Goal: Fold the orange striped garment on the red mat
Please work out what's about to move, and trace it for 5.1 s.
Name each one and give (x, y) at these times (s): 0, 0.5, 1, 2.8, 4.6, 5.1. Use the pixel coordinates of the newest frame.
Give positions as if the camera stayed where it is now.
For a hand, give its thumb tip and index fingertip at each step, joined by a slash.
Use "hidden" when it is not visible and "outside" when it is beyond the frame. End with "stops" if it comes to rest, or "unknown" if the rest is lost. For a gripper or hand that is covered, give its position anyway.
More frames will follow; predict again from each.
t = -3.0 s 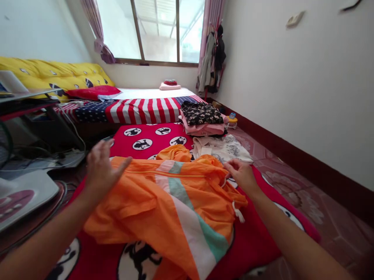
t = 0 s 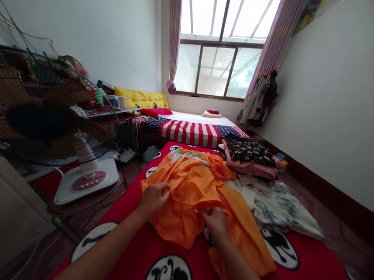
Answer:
orange striped hooded jacket: (196, 194) (190, 213) (184, 222) (182, 207) (191, 239) (192, 221)
left hand: (165, 191)/(168, 189) (135, 213)/(139, 207) (151, 265)/(168, 235) (181, 222)/(186, 211) (66, 258)/(70, 271) unknown

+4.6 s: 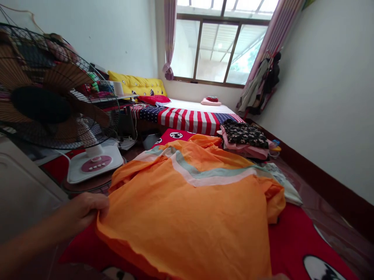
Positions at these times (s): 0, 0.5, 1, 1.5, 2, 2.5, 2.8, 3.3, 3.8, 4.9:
orange striped hooded jacket: (193, 202) (193, 192) (193, 186) (196, 189) (193, 199) (193, 208) (193, 211) (193, 213) (195, 206) (195, 192)

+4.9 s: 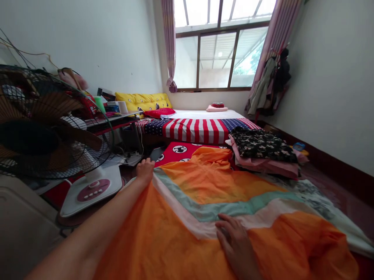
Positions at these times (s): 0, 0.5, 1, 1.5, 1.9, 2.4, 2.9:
orange striped hooded jacket: (202, 229) (201, 228) (196, 238) (200, 236) (204, 241) (206, 238) (201, 236)
left hand: (152, 166)/(156, 166) (204, 193)/(204, 181) (143, 189)/(145, 172) (94, 190)/(100, 188) (179, 164)/(189, 167) (142, 224)/(147, 199) (124, 236)/(128, 226)
right hand: (219, 228)/(215, 226) (219, 229)/(215, 226) (218, 230)/(215, 226) (218, 230)/(215, 227) (220, 230)/(216, 228) (226, 225)/(224, 218) (218, 196)/(223, 182)

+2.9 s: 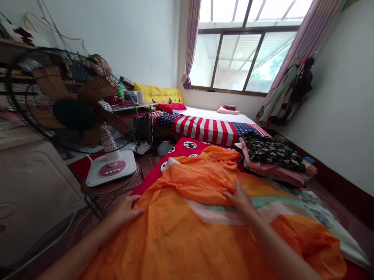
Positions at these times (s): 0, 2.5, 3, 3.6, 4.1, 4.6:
orange striped hooded jacket: (207, 222) (225, 236) (223, 228) (220, 204) (219, 200) (219, 201)
left hand: (144, 209)/(146, 202) (165, 251)/(172, 242) (168, 253)/(174, 256) (195, 203)/(202, 187) (203, 208)/(203, 186) (202, 208)/(203, 186)
right hand: (225, 192)/(231, 181) (270, 191)/(275, 192) (242, 179)/(237, 176) (204, 156)/(203, 158) (200, 160)/(198, 154) (196, 161)/(197, 156)

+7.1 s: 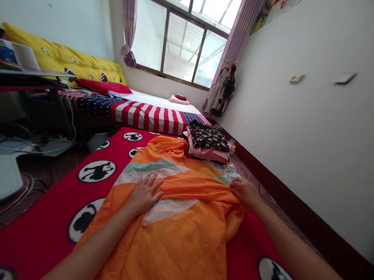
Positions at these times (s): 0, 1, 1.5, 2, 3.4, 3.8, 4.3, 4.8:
orange striped hooded jacket: (172, 210) (173, 214) (172, 211) (168, 212) (165, 209) (165, 209) (167, 208) (166, 203)
left hand: (162, 192)/(164, 180) (163, 192)/(164, 180) (163, 192)/(164, 180) (147, 175)/(147, 167) (139, 163)/(138, 162) (140, 168)/(137, 164) (159, 173)/(161, 172) (161, 180)/(161, 169)
right hand: (233, 188)/(230, 187) (247, 182)/(245, 182) (245, 190)/(241, 188) (177, 146)/(176, 149) (193, 187)/(192, 186) (190, 191)/(186, 193) (187, 185)/(185, 191) (158, 181)/(162, 171)

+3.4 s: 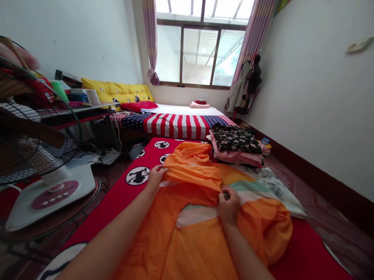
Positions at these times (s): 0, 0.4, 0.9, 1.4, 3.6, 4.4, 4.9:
orange striped hooded jacket: (196, 214) (196, 214) (197, 214) (196, 208) (193, 225) (191, 224) (180, 219)
left hand: (168, 169)/(168, 169) (170, 174)/(167, 170) (187, 178)/(188, 178) (189, 185)/(189, 175) (157, 187)/(166, 178) (179, 199)/(181, 194) (167, 148)/(170, 142)
right hand: (223, 194)/(221, 192) (220, 198)/(216, 199) (215, 191)/(214, 197) (187, 186)/(189, 176) (230, 175)/(226, 155) unknown

